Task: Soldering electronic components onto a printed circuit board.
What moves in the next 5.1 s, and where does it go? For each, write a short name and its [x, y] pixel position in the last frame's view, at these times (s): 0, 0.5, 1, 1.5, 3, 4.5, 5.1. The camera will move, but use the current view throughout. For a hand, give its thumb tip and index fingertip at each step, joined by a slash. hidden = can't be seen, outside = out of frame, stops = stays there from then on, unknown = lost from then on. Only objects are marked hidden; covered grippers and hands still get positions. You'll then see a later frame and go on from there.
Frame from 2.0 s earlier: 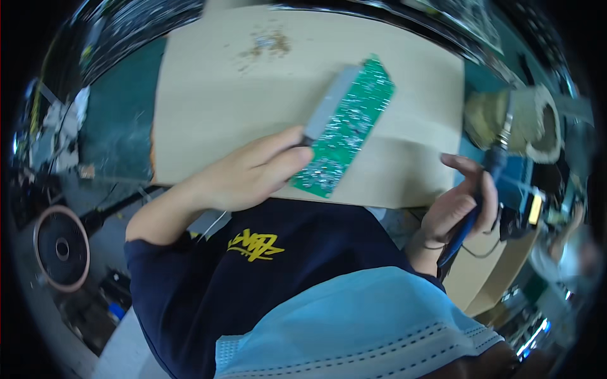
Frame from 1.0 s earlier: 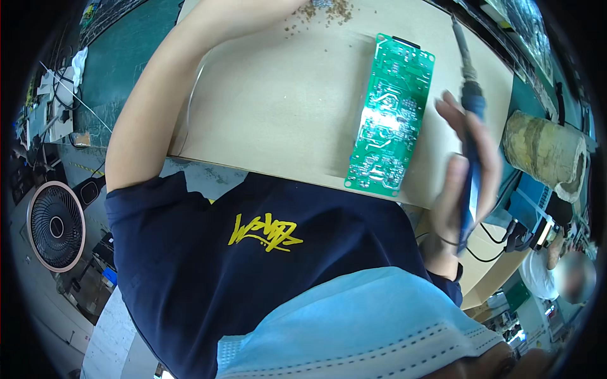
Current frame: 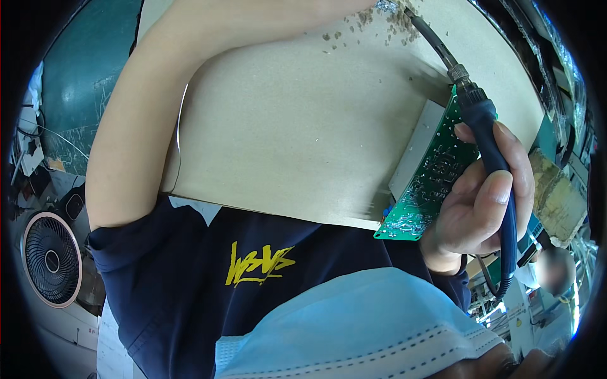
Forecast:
green circuit board: [432, 171] [433, 170] [431, 171] [437, 175] [451, 164] [443, 156] [444, 159]
blue soldering iron: [478, 112] [473, 112] [469, 112] [474, 111] [486, 239] [482, 231] [482, 231]
thin silver solder wire: [179, 123] [179, 123] [180, 123] [177, 132] [212, 298] [219, 260] [236, 266]
left hand: outside outside outside outside [479, 160]/[484, 156] [455, 139]/[466, 142] [461, 142]/[474, 149]
right hand: [502, 180]/[493, 113] [495, 176]/[488, 115] [485, 176]/[480, 112] [489, 175]/[484, 108] [483, 279]/[495, 249] [480, 273]/[488, 244] [479, 272]/[489, 244]

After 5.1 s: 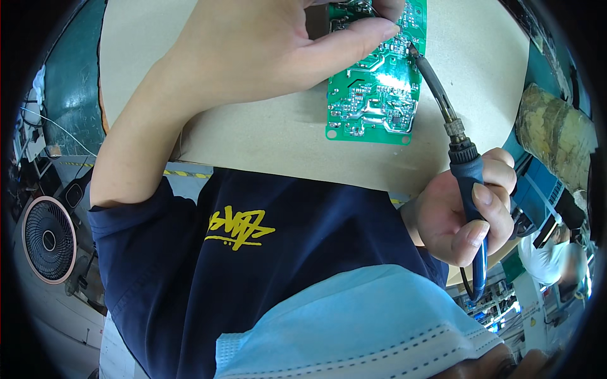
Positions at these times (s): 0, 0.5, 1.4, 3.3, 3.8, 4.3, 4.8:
blue soldering iron: [467, 169] [467, 170] [472, 175] hidden [475, 179] [462, 175] [457, 176]

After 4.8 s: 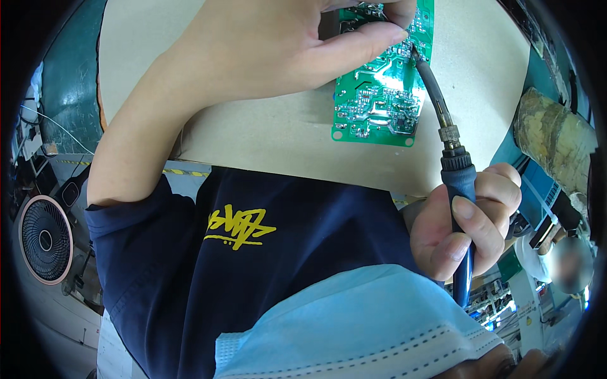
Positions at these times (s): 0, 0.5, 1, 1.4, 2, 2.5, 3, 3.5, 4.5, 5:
green circuit board: [384, 70] [382, 70] [383, 69] [383, 69] [383, 69] [385, 66] [384, 66] [380, 19] hidden hidden
blue soldering iron: [459, 178] [463, 185] [458, 181] [492, 196] [472, 185] [469, 175] [515, 144] [518, 133] [538, 142] [539, 126]
thin silver solder wire: [83, 147] [81, 150] [80, 149] [79, 150] [77, 154] [77, 152] [77, 156] [59, 175] hidden hidden
left hand: [383, 30]/[390, 24] [379, 26]/[383, 20] [377, 27]/[379, 18] [379, 26]/[382, 17] [382, 31]/[388, 26] [384, 28]/[388, 22] outside [367, 51]/outside unknown
right hand: [454, 234]/[465, 208] [456, 250]/[463, 209] [449, 266]/[458, 207] [472, 279]/[493, 222] [468, 258]/[479, 210] [464, 249]/[477, 197] [484, 255]/[527, 167] [459, 233]/[517, 141] [517, 217]/[537, 151] [520, 195]/[533, 130]

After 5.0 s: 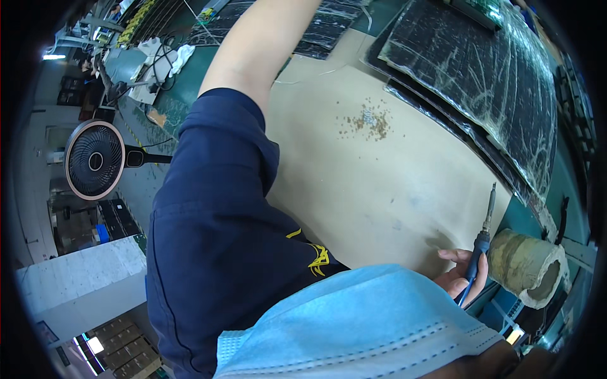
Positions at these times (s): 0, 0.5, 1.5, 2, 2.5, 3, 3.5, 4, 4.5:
green circuit board: hidden [193, 7] [213, 20] [213, 40] [212, 40] [374, 231] [383, 228] [367, 241] [371, 241]
blue soldering iron: [482, 244] [469, 232] [465, 235] [502, 315] [499, 318] [419, 228] [421, 223] [441, 219] [469, 201]
thin silver solder wire: [313, 77] [313, 77] [313, 77] [313, 77] [313, 77] [200, 216] [175, 203] [162, 190] [176, 182]
left hand: outside [192, 18]/[175, 19] [209, 18]/[197, 29] [227, 20]/[207, 28] [193, 32]/[203, 41] [362, 196]/[386, 206] [374, 226]/[356, 215] [377, 183]/[384, 170] [396, 209]/[398, 202]
right hand: [462, 288]/[480, 248] [454, 271]/[472, 240] [452, 268]/[465, 239] [475, 317]/[495, 316] [468, 319]/[485, 314] [352, 251]/[394, 233] [358, 248]/[393, 234] [395, 233]/[415, 225] [416, 215]/[439, 216]

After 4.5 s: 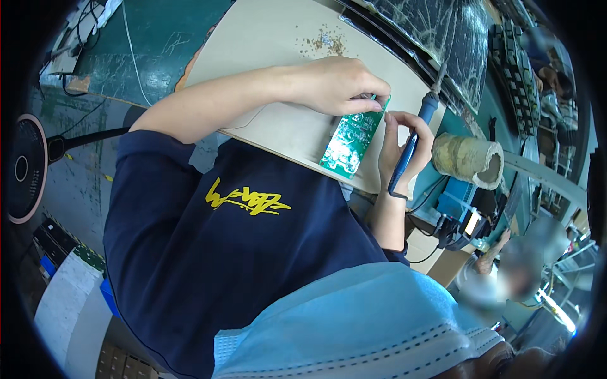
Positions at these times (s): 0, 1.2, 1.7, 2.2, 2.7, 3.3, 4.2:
green circuit board: [355, 135] [355, 119] [356, 115] [357, 115] [356, 114] [357, 115] hidden
blue soldering iron: [430, 105] [408, 68] [371, 69] [371, 69] [371, 70] [373, 71] hidden
thin silver solder wire: [147, 100] [231, 103] [227, 111] [228, 107] [227, 112] stops
left hand: [375, 107]/[374, 104] [315, 19]/[312, 16] [322, 32]/[317, 30] [324, 30]/[318, 28] [324, 30]/[318, 31] stops
right hand: [386, 117]/[407, 115] [441, 86]/[420, 71] [393, 82]/[379, 76] stops

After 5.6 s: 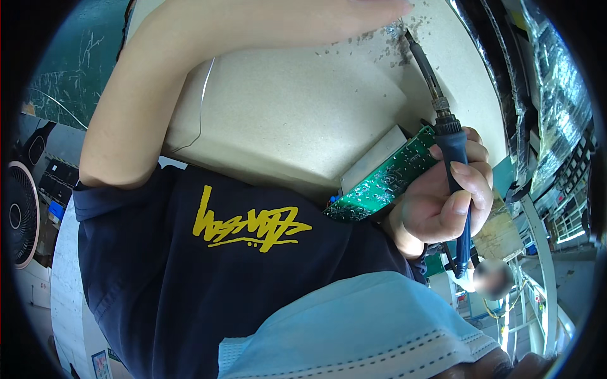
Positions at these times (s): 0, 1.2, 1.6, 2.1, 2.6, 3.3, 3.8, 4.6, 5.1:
green circuit board: [389, 177] [420, 172] [404, 180] [401, 191] stops
blue soldering iron: [451, 141] [446, 237] [415, 238] stops
thin silver solder wire: [201, 108] [136, 233] [285, 185] [297, 201] stops
left hand: [387, 3]/outside [377, 200]/[407, 189] [424, 151]/[427, 146] [416, 169]/[423, 173] [417, 164]/[423, 172] [418, 164]/[423, 173] unknown
right hand: [459, 208]/[455, 164] [441, 270]/[442, 244] [407, 276]/[410, 251] [401, 275]/[406, 252] [402, 274]/[404, 251] [403, 274]/[405, 250] [404, 274]/[406, 252] [404, 277]/[407, 256] [402, 274]/[403, 252]

